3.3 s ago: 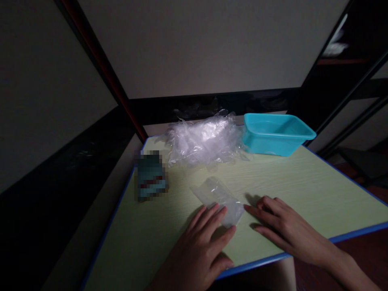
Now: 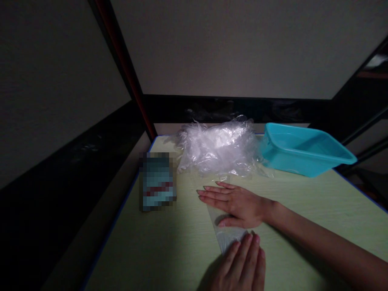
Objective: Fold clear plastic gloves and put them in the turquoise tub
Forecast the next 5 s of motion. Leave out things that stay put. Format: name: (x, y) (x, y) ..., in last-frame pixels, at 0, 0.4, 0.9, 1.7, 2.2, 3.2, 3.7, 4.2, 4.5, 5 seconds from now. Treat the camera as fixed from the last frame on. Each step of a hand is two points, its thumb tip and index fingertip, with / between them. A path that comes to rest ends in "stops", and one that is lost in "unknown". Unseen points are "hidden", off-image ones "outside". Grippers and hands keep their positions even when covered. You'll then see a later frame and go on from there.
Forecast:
folded clear plastic glove: (229, 227) (231, 228) (234, 230) (235, 238) (234, 238) (234, 236) (238, 236) (241, 238) (243, 240) (241, 237)
left hand: (258, 271)/(261, 251) (266, 286)/(266, 255) outside/(279, 271) (230, 283)/(244, 288) (231, 285)/(246, 289) (230, 285)/(247, 288) (229, 290)/(248, 278) (234, 266)/(242, 269) (235, 271)/(245, 274) (216, 257)/(230, 233)
right hand: (219, 229)/(199, 199) (217, 219)/(199, 199) (232, 202)/(216, 190) (284, 279)/(276, 281) (280, 279)/(269, 276) (280, 280)/(268, 276) (273, 273)/(258, 264) (271, 286)/(260, 267) (270, 280)/(252, 262) (263, 262)/(251, 258)

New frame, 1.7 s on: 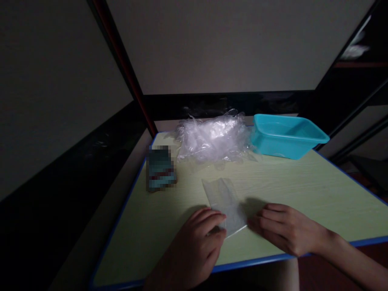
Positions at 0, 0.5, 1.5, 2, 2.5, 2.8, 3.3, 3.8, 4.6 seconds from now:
folded clear plastic glove: (226, 206) (224, 206) (224, 205) (228, 205) (230, 206) (231, 207) (230, 205) (228, 198) (227, 194)
left hand: (220, 235)/(231, 239) (220, 237)/(233, 240) (221, 238)/(234, 239) (219, 241)/(234, 232) (223, 224)/(230, 227) (223, 226)/(232, 229) (210, 222)/(220, 202) (208, 222)/(211, 191) (215, 203)/(201, 174)
right hand: (262, 230)/(259, 236) (259, 231)/(253, 234) (258, 230)/(253, 234) (254, 228)/(245, 226) (252, 237)/(245, 227) (251, 232)/(239, 224) (247, 220)/(239, 220) (236, 197)/(243, 204) (234, 188)/(231, 180)

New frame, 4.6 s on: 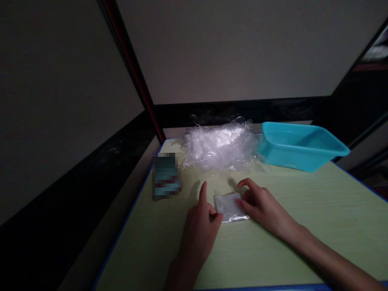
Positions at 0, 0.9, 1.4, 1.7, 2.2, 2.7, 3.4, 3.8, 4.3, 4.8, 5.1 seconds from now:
left hand: (219, 215)/(206, 183) (217, 215)/(206, 183) (224, 226)/(222, 198) (229, 235)/(230, 204) (227, 236)/(228, 204) (226, 235)/(228, 204) (227, 237)/(229, 204) (227, 240)/(232, 207) (226, 238)/(231, 207) (225, 237)/(230, 204) unknown
right hand: (240, 201)/(237, 192) (229, 248)/(221, 204) (229, 245)/(223, 198) (230, 251)/(224, 200) (230, 250)/(223, 201) (230, 251)/(224, 201) (234, 251)/(227, 199) (233, 253)/(225, 204) (234, 250)/(226, 203) (236, 257)/(228, 204) unknown

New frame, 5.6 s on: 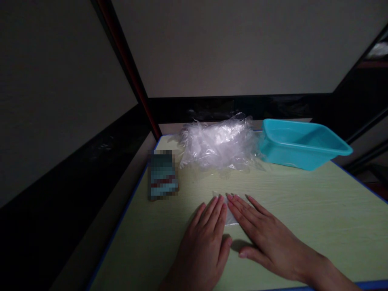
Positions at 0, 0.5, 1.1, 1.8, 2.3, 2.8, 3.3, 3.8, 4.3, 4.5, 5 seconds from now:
folded clear plastic glove: (229, 212) (229, 210) (230, 208) (228, 209) (228, 209) (230, 211) (229, 208) (231, 211) (236, 222) stops
right hand: (237, 257)/(227, 207) (239, 253)/(227, 210) (241, 257)/(225, 218) (237, 251)/(229, 204) (238, 249)/(230, 204) (247, 227)/(241, 223) (245, 224)/(237, 221) (246, 218)/(237, 216) (244, 207)/(241, 193) (239, 215)/(238, 194) (242, 210)/(240, 193)

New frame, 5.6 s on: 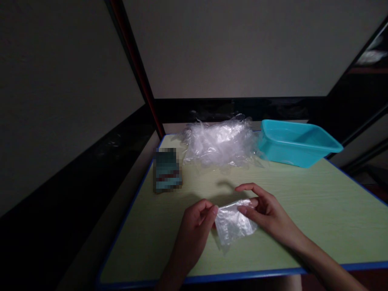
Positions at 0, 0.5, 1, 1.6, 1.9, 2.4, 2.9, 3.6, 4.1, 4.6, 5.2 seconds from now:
folded clear plastic glove: (235, 222) (238, 218) (236, 216) (233, 215) (233, 215) (233, 212) (230, 207) (232, 205) (249, 190) (289, 171) (341, 134)
left hand: (221, 206)/(216, 220) (216, 203)/(214, 215) (223, 220)/(222, 220) (224, 223)/(227, 211) (224, 223)/(226, 204) (224, 220)/(224, 196) (221, 214)/(217, 193) (224, 210)/(218, 190) (229, 193)/(227, 185) (258, 166)/(275, 162) (273, 155)/(289, 147)
right hand: (238, 208)/(235, 192) (241, 203)/(239, 189) (240, 202)/(235, 193) (236, 216)/(231, 207) (236, 215)/(230, 200) (236, 214)/(229, 191) (233, 214)/(228, 198) (236, 204)/(232, 190) (255, 186)/(250, 177) (297, 167)/(289, 158) (352, 131)/(352, 123)

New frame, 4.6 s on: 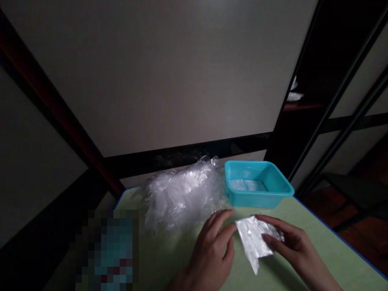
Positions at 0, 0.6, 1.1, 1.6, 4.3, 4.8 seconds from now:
folded clear plastic glove: (256, 238) (286, 177) (258, 174) (257, 181) (250, 181) (250, 181)
left hand: (226, 237)/(241, 228) (241, 210)/(253, 199) (242, 217)/(252, 208) (241, 217)/(253, 209) (241, 217)/(255, 199) (242, 219)/(258, 200)
right hand: (262, 234)/(255, 218) (298, 185)/(296, 173) (261, 175)/(253, 169) (257, 183)/(247, 176) unknown

